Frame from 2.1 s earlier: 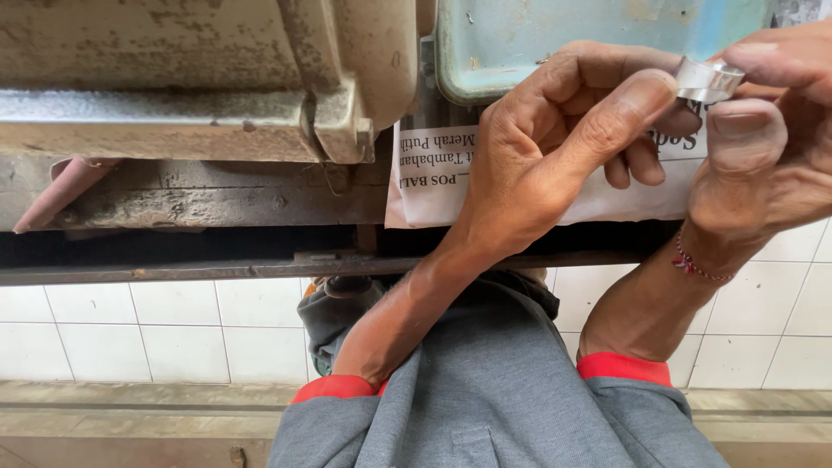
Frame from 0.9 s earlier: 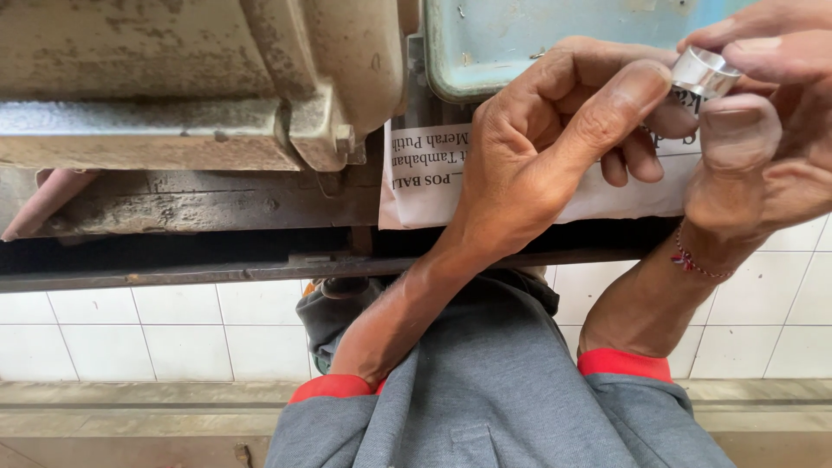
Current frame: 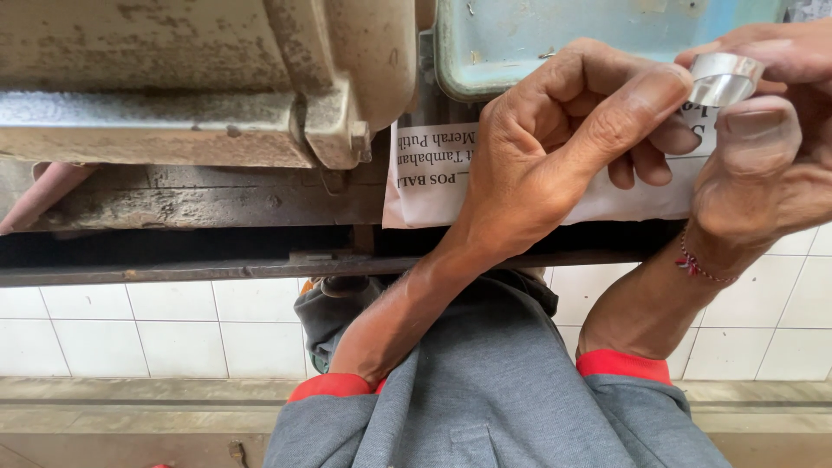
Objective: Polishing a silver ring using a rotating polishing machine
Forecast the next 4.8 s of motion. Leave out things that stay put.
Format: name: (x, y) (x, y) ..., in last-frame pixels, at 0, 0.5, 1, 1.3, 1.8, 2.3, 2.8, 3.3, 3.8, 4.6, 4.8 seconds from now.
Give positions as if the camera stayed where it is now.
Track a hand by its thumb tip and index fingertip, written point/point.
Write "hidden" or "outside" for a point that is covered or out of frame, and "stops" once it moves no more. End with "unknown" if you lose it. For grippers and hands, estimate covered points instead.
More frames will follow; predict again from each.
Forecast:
silver ring: (724, 79) (747, 87) outside outside outside outside outside outside outside outside outside
left hand: (664, 95)/(671, 105) (658, 94)/(679, 99) (661, 91)/(681, 106) (673, 87)/(687, 102) stops
right hand: (762, 91)/(732, 64) (747, 103)/(758, 89) (821, 79)/(777, 58) outside outside outside outside outside outside/(766, 36) outside/(707, 47) outside/(739, 63)

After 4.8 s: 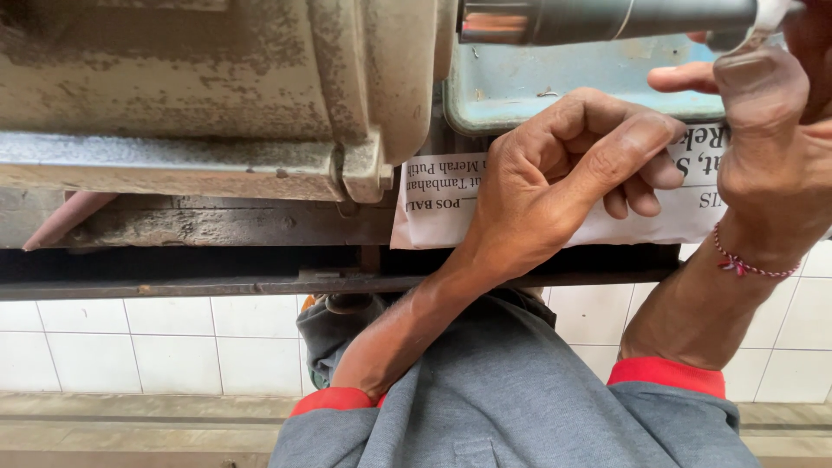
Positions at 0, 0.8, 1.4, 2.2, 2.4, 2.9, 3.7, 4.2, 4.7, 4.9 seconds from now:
silver ring: (759, 22) (762, 21) (760, 23) (758, 23) (757, 24) (749, 29) (744, 33) (751, 34) (747, 36) (745, 38)
right hand: (752, 45)/(717, 104) (768, 41)/(682, 90) (751, 45)/(704, 80) (748, 43)/(727, 91) (759, 39)/(732, 104) (752, 42)/(690, 97) (748, 47)/(689, 91) (753, 45)/(725, 94) (771, 40)/(715, 119) (764, 52)/(703, 116)

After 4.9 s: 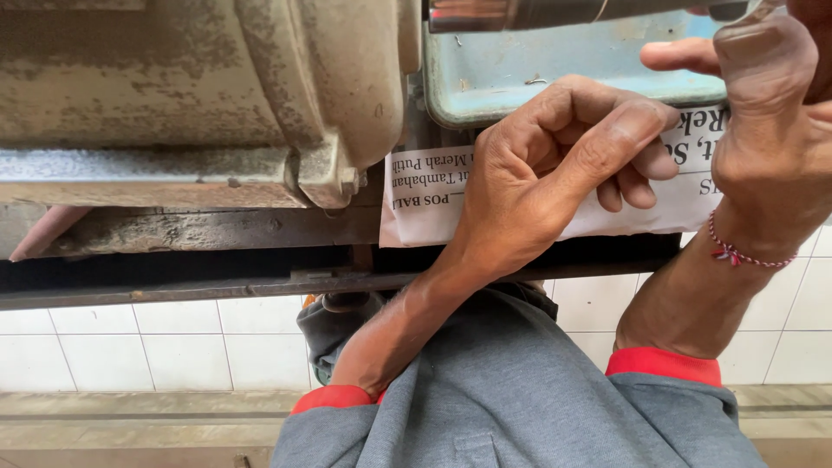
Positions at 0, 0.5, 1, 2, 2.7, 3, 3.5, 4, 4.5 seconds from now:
silver ring: (746, 10) (740, 19) (750, 20) (758, 12) (753, 99) (723, 114) (725, 126) (724, 127) (717, 130)
left hand: (642, 123)/(662, 125) (641, 124)/(663, 127) (652, 126)/(678, 105) (658, 121)/(690, 78) (679, 132)/(697, 104) (657, 136)/(670, 116) (651, 148)/(662, 126) (658, 149)/(665, 117) (666, 144)/(689, 112)
right hand: (766, 24)/(702, 96) (764, 25)/(712, 72) (764, 63)/(707, 71) (778, 29)/(731, 37) (744, 102)/(788, 70) (749, 145)/(780, 93) (749, 123)/(721, 127) (738, 137)/(720, 109) (702, 122)/(712, 145)

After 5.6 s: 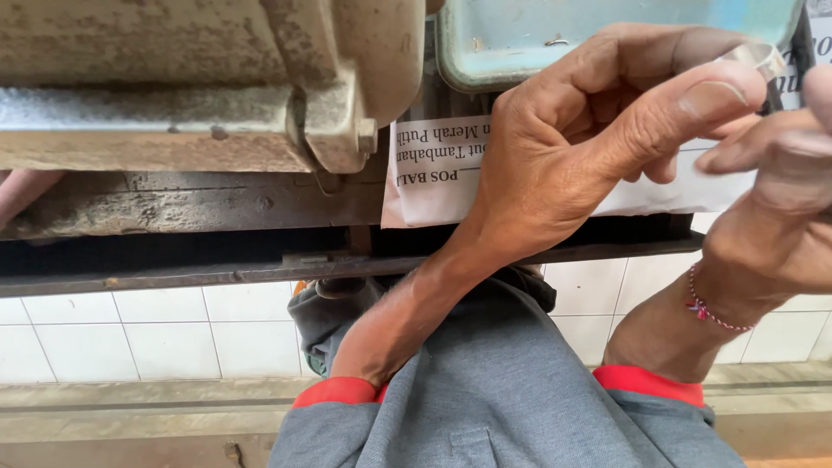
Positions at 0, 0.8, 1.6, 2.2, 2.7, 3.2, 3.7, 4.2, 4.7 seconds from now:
silver ring: (757, 61) (798, 50) outside outside outside outside outside stops
left hand: (723, 97)/(734, 65) (721, 87)/(746, 57) (698, 81)/(735, 67) (694, 88)/(724, 74) (690, 89)/(711, 94) (689, 91)/(712, 96) (684, 91)/(711, 91) stops
right hand: (793, 127)/(749, 138) (765, 67)/(818, 16) outside outside/(713, 41) outside/(699, 32) outside/(701, 17) outside/(704, 29) outside/(705, 17) outside/(703, 13)

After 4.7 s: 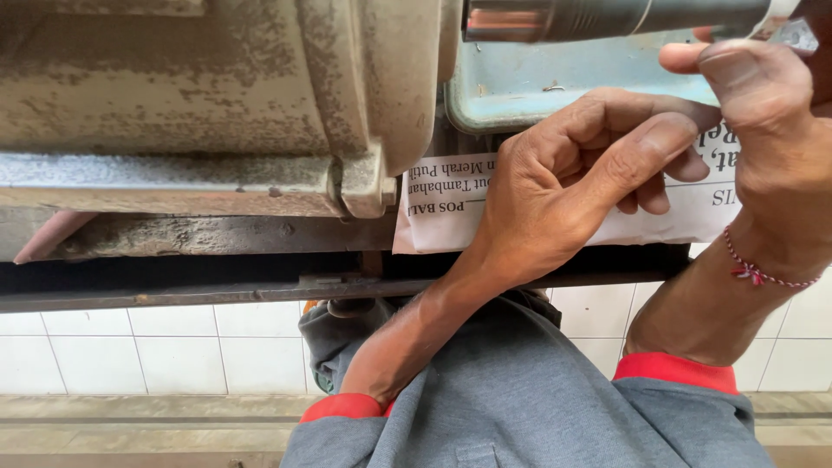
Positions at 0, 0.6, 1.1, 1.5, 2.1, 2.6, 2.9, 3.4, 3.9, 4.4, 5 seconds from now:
silver ring: (772, 17) (763, 21) (769, 22) (768, 23) (768, 24) (779, 27) (780, 29) (772, 28) (783, 28) (756, 30) (768, 33)
left hand: (667, 134)/(689, 135) (667, 135)/(695, 126) (677, 134)/(709, 117) (680, 128)/(712, 117) (679, 128)/(706, 116) stops
right hand: (728, 30)/(692, 56) (737, 37)/(698, 57) (772, 40)/(739, 54) (819, 36)/(761, 38) (773, 45)/(737, 54) (785, 36)/(733, 66) (789, 47)/(731, 63) (775, 46)/(733, 62) (792, 42)/(731, 66) (756, 32)/(726, 63) (763, 39)/(726, 70)

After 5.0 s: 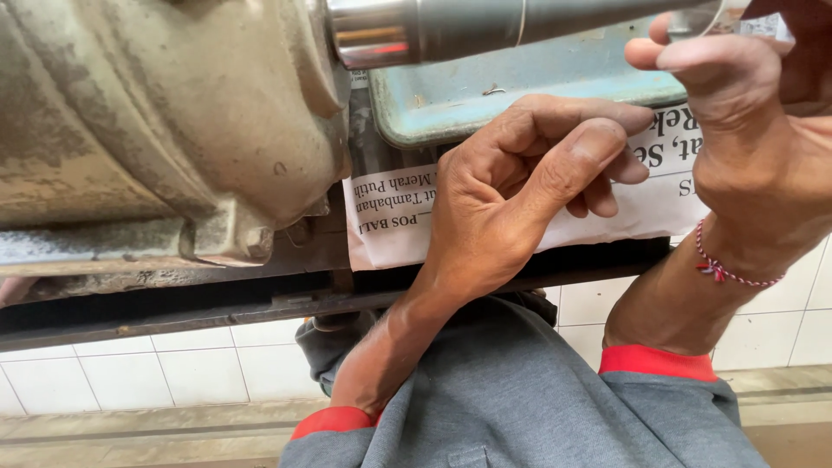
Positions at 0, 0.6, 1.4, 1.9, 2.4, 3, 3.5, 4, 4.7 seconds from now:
silver ring: (710, 18) (714, 19) (721, 17) (710, 20) (715, 14) (760, 17) (787, 3) outside outside
right hand: (704, 26)/(674, 60) (709, 31)/(675, 61) (728, 39)/(684, 63) (711, 29)/(672, 68) (719, 36)/(677, 66) (761, 37)/(731, 58) (769, 27)/(763, 29) (734, 31)/(705, 34) (711, 7)/(733, 11)

